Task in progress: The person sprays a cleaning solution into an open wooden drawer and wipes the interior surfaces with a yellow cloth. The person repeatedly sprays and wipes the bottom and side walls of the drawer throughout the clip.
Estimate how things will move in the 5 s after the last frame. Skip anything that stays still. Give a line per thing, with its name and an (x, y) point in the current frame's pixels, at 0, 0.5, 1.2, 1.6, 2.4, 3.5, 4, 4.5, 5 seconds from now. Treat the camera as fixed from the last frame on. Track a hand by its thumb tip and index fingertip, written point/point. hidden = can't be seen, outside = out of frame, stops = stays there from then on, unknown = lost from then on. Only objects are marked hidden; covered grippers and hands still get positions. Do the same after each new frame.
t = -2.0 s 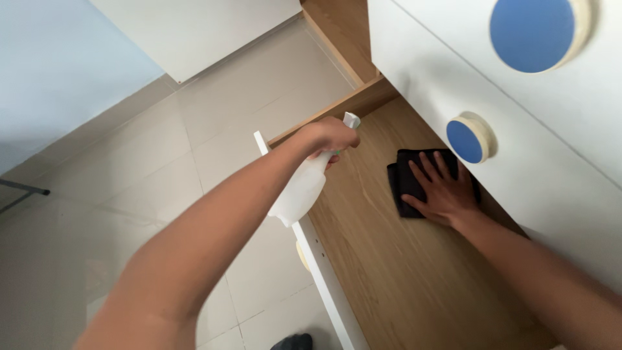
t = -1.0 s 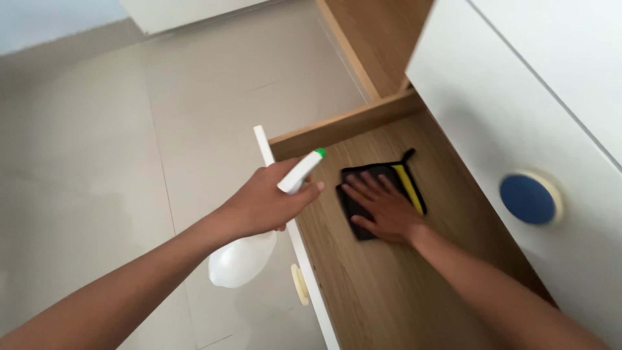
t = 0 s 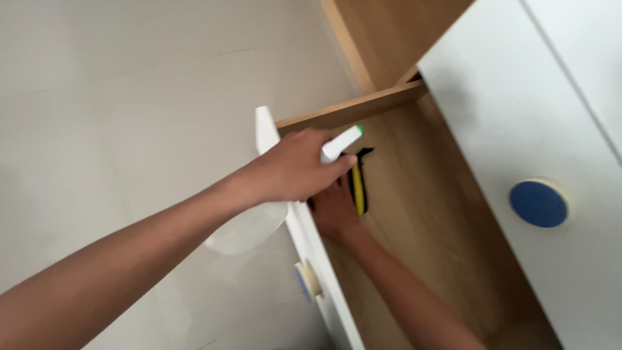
white spray bottle with green nozzle: (274, 199) (317, 208) (290, 232) (274, 239) (320, 279) (327, 212) (300, 152) (275, 125) (246, 95)
dark gray and yellow cloth: (344, 185) (437, 200) (366, 258) (385, 160) (415, 266) (477, 206) (515, 225) (470, 252) (396, 237)
left hand: (350, 162)/(342, 156) (390, 195)/(359, 170) (365, 196)/(343, 201) (349, 195)/(328, 198) (413, 246)/(377, 249) (404, 202)/(378, 180) (389, 182)/(380, 144) (347, 165)/(354, 137) (290, 133)/(313, 125)
right hand: (304, 200)/(313, 170) (406, 194)/(432, 171) (333, 292)/(338, 245) (355, 167)/(372, 136) (395, 304)/(397, 258) (473, 211)/(479, 215) (515, 235)/(519, 241) (464, 261)/(485, 255) (385, 239)/(409, 242)

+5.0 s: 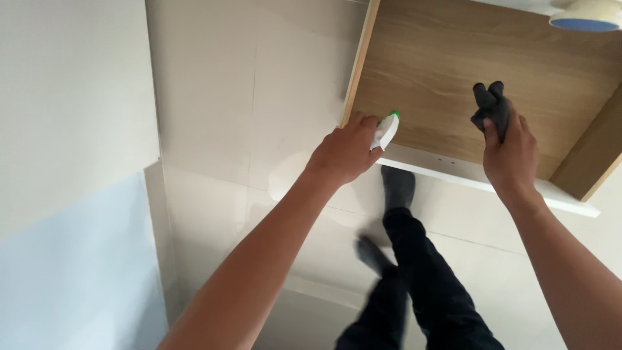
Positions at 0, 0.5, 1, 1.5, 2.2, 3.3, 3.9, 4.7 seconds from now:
white spray bottle with green nozzle: (328, 161) (330, 148) (334, 123) (326, 102) (317, 94) (294, 80) (259, 72) (264, 61)
dark gray and yellow cloth: (491, 109) (467, 113) (466, 125) (442, 108) (441, 70) (404, 34) (379, 17) (360, 67)
left hand: (376, 151)/(374, 125) (356, 150)/(355, 123) (355, 130)/(361, 103) (359, 107)/(366, 82) (342, 115)/(366, 93) (318, 83)/(330, 74) (287, 64)/(292, 64) (296, 77)/(291, 75)
right hand: (486, 121)/(503, 100) (462, 130)/(483, 109) (456, 138)/(478, 120) (431, 119)/(453, 101) (440, 68)/(444, 62) (403, 63)/(403, 32) (353, 60)/(360, 44) (341, 101)/(349, 102)

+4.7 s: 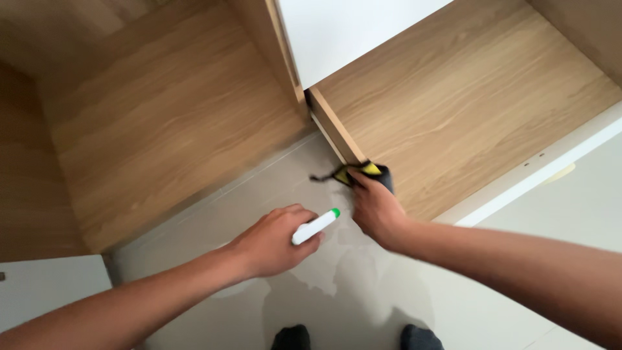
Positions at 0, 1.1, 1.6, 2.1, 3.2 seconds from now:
white spray bottle with green nozzle: (272, 243) (345, 257) (363, 240) (369, 234) (331, 228)
dark gray and yellow cloth: (365, 177) (469, 205) (583, 146) (533, 159) (529, 156)
left hand: (320, 238)/(311, 237) (400, 263)/(394, 247) (435, 237)/(411, 235) (437, 237)/(415, 226) (403, 220)/(385, 223)
right hand: (370, 221)/(378, 216) (473, 240)/(472, 218) (566, 191)/(561, 160) (522, 191)/(523, 161) (499, 168)/(495, 164)

